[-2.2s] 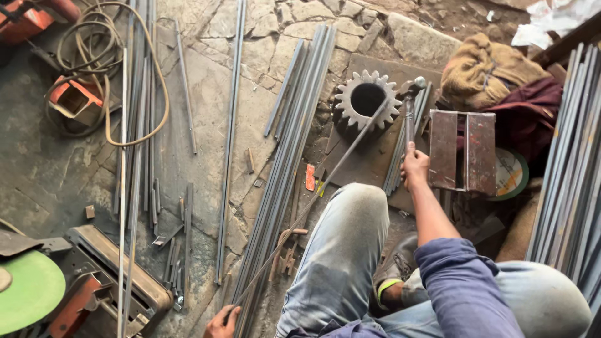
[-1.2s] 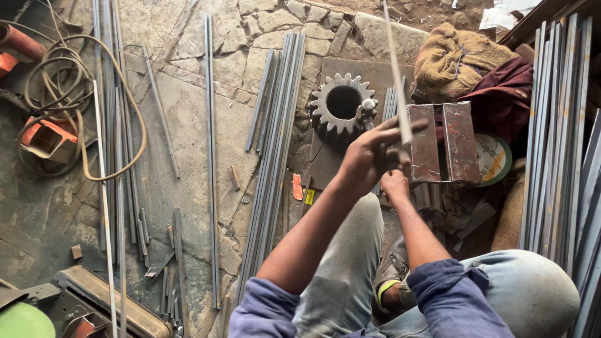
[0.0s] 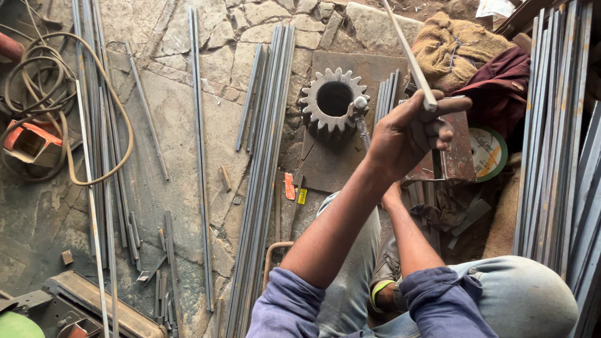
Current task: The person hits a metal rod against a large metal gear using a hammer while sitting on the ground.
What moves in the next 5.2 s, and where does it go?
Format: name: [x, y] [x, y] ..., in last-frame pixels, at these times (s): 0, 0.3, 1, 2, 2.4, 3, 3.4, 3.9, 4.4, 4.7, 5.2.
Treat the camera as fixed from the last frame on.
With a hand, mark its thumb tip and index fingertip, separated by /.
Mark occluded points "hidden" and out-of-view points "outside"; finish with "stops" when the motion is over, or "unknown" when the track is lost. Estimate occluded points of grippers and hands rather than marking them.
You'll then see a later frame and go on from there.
ball-peen hammer: [365, 134] [375, 138] [362, 118] [356, 137] [353, 132] [360, 133] [361, 134] [360, 133] [372, 134] [365, 155] [341, 174]
long square steel rod: [408, 52] [353, 96] [347, 84] [193, 188] [203, 170] stops
long square steel rod: [109, 225] [109, 225] [109, 225] [109, 225] [109, 225] [90, 287] [102, 310] outside [191, 310] [271, 168] [330, 115]
left hand: [412, 92]/[440, 94] [332, 165]/[332, 182] [321, 174]/[322, 184] [221, 287]/[222, 294] [190, 298]/[177, 297] [127, 307]/[120, 307] [130, 318]/[130, 316] outside outside [257, 284]/[253, 281] [282, 214]/[277, 210]
right hand: [379, 173]/[381, 177] [381, 165]/[376, 178] [368, 147]/[375, 160] [363, 158]/[369, 172] [358, 149]/[366, 163] [367, 150]/[375, 165] [368, 154]/[376, 169] [369, 152]/[376, 167] [376, 151]/[382, 164] [372, 177]/[375, 194] [372, 214]/[375, 218]

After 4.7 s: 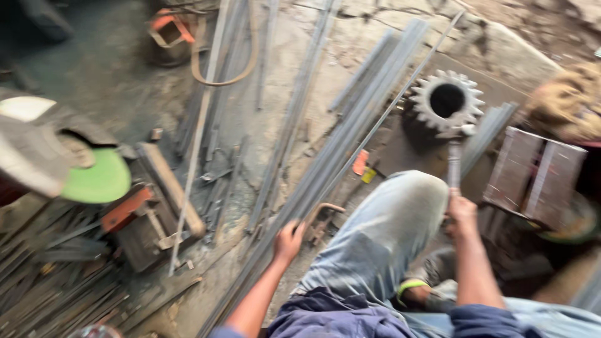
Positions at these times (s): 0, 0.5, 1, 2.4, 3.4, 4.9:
ball-peen hammer: [454, 161] [418, 172] [427, 169] [436, 168] hidden [483, 128]
long square steel rod: [380, 122] [445, 108] [433, 118] [584, 55] [494, 104] [495, 69]
left hand: [303, 225]/[299, 221] [347, 181]/[343, 176] [329, 201]/[324, 200] [561, 104]/[587, 114] [393, 178]/[395, 187] [432, 132]/[426, 149]
right hand: [452, 185]/[446, 202] [432, 220]/[432, 227] [432, 223]/[434, 225] [440, 226]/[440, 232] [459, 227]/[447, 231] [484, 152]/[476, 151]

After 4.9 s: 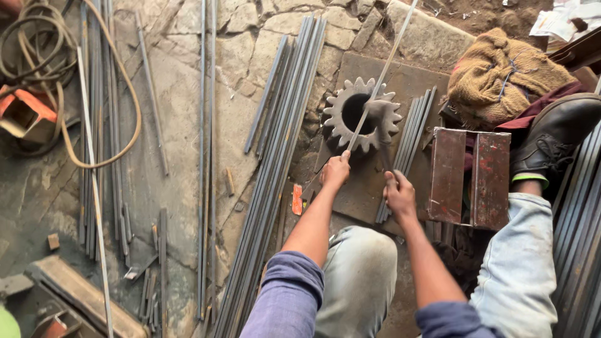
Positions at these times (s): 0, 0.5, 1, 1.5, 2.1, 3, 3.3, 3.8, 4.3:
ball-peen hammer: [386, 146] [382, 135] [389, 157] [385, 142] [415, 143] [416, 109] [391, 133] [383, 139] [386, 144]
long square steel rod: [382, 75] [376, 78] [385, 74] [430, 27] [376, 74] [364, 94] [362, 93] [422, 74] [411, 86]
left hand: [346, 150]/[347, 167] [335, 169]/[335, 183] [366, 164]/[368, 176] [435, 68]/[456, 98] [338, 168]/[330, 172] [314, 208]/[307, 211] [319, 211]/[314, 215] [423, 118]/[440, 134] [406, 134]/[418, 146]
right hand: [393, 172]/[387, 169] [388, 166]/[386, 165] [394, 184]/[397, 199] [393, 185]/[396, 199] [420, 187]/[404, 200] [407, 151]/[391, 155] [399, 172]/[387, 190] [395, 185]/[392, 192] [398, 184]/[390, 202]

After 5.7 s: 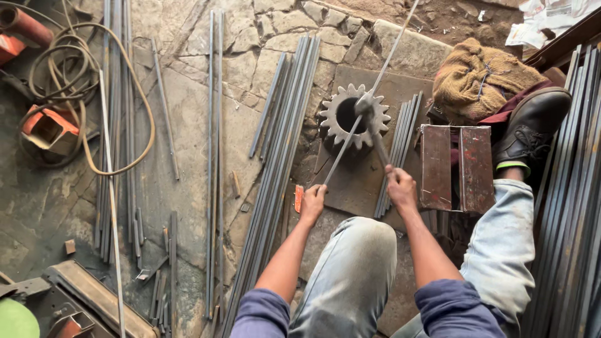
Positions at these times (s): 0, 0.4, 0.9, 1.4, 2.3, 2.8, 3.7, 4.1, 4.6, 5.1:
ball-peen hammer: [377, 139] [398, 118] [371, 162] [372, 159] [426, 112] [406, 109] [374, 158] [369, 151] [374, 157] [400, 146]
long square steel rod: [371, 96] [358, 117] [288, 183] [344, 195] [344, 127] [340, 143] [349, 190] [417, 168] [406, 168] [331, 164]
left hand: [324, 185]/[325, 189] [310, 217]/[310, 218] [280, 196]/[275, 201] [368, 160]/[354, 155] [289, 226]/[287, 225] [287, 246]/[286, 237] [350, 196]/[353, 206] [401, 141]/[419, 155] [389, 141]/[408, 152] [318, 195]/[318, 208]
right hand: [388, 166]/[389, 169] [396, 161]/[388, 161] [380, 190]/[382, 199] [375, 200]/[377, 200] [409, 165]/[392, 165] [405, 157]/[392, 167] [380, 186]/[381, 207] [378, 193]/[386, 188] [384, 195]/[383, 209] [407, 191]/[398, 202]

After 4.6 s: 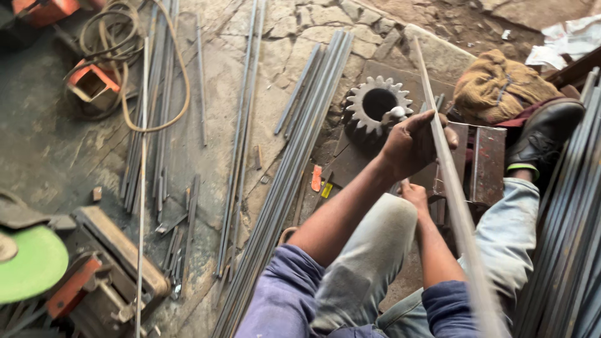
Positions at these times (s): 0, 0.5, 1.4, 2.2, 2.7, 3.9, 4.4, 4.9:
ball-peen hammer: [399, 141] [430, 126] [401, 138] [401, 132] [403, 145] [422, 106] [398, 145] [393, 177]
long square steel rod: [439, 136] [357, 142] [360, 150] [463, 128] [365, 149] [326, 184] [350, 139] [421, 79]
left hand: [427, 110]/[445, 120] [340, 170]/[338, 182] [355, 156]/[360, 168] [449, 84]/[464, 104] [365, 154]/[358, 167] [252, 280]/[243, 295] [292, 233]/[291, 235] [399, 146]/[399, 158]
right hand: [403, 177]/[399, 192] [431, 167]/[419, 180] [401, 166]/[405, 181] [399, 176]/[408, 180] [407, 172]/[402, 193] [422, 143]/[413, 149] [402, 172]/[401, 187] [399, 200]/[400, 210]

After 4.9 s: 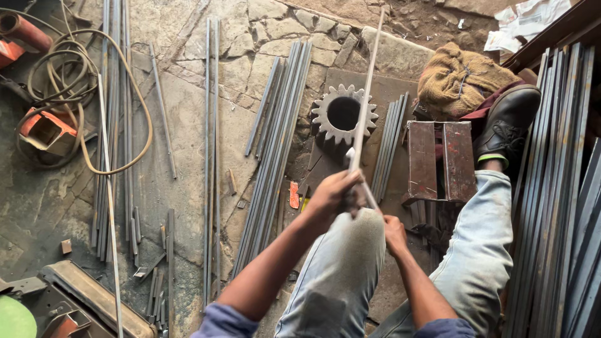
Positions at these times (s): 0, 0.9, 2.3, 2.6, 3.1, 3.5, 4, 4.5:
ball-peen hammer: [366, 190] [353, 181] [398, 109] [399, 115] [368, 154] [362, 146] [364, 144] [381, 155]
long square steel rod: [366, 103] [419, 61] [366, 78] [359, 94] [352, 99] [388, 53] [402, 45] [358, 93]
left hand: [357, 172]/[359, 183] [430, 103]/[453, 115] [340, 154]/[337, 163] [330, 181]/[327, 189] [328, 184]/[332, 194] [396, 98]/[414, 109] [409, 85]/[427, 95] [340, 175]/[343, 187]
right hand: [375, 213]/[379, 222] [373, 228]/[374, 226] [395, 152]/[389, 156] [393, 152]/[387, 152] [373, 185]/[377, 195] [375, 191]/[378, 191] [377, 189]/[377, 193] [387, 192]/[382, 206]

